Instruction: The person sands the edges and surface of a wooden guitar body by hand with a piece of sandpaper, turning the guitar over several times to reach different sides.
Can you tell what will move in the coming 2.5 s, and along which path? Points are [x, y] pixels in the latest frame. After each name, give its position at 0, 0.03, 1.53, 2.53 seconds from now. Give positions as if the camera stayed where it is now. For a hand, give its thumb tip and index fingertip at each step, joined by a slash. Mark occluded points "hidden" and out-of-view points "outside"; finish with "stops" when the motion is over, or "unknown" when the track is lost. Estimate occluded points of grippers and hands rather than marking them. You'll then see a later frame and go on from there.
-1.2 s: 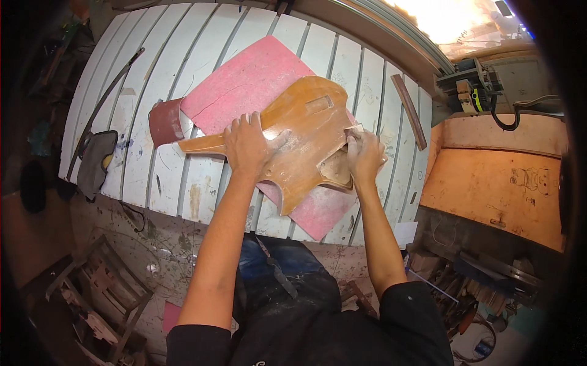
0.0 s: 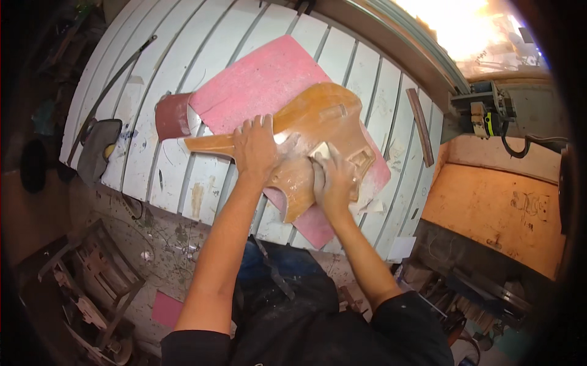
small folded pale sandpaper: [320, 151] [320, 148] [359, 114] [361, 111]
left hand: [295, 136]/[265, 116] [294, 137]/[265, 118] [272, 126]/[267, 121] [273, 126]/[268, 120]
right hand: [338, 137]/[340, 130] [334, 142]/[337, 135] [340, 122]/[341, 118] [343, 123]/[347, 119]

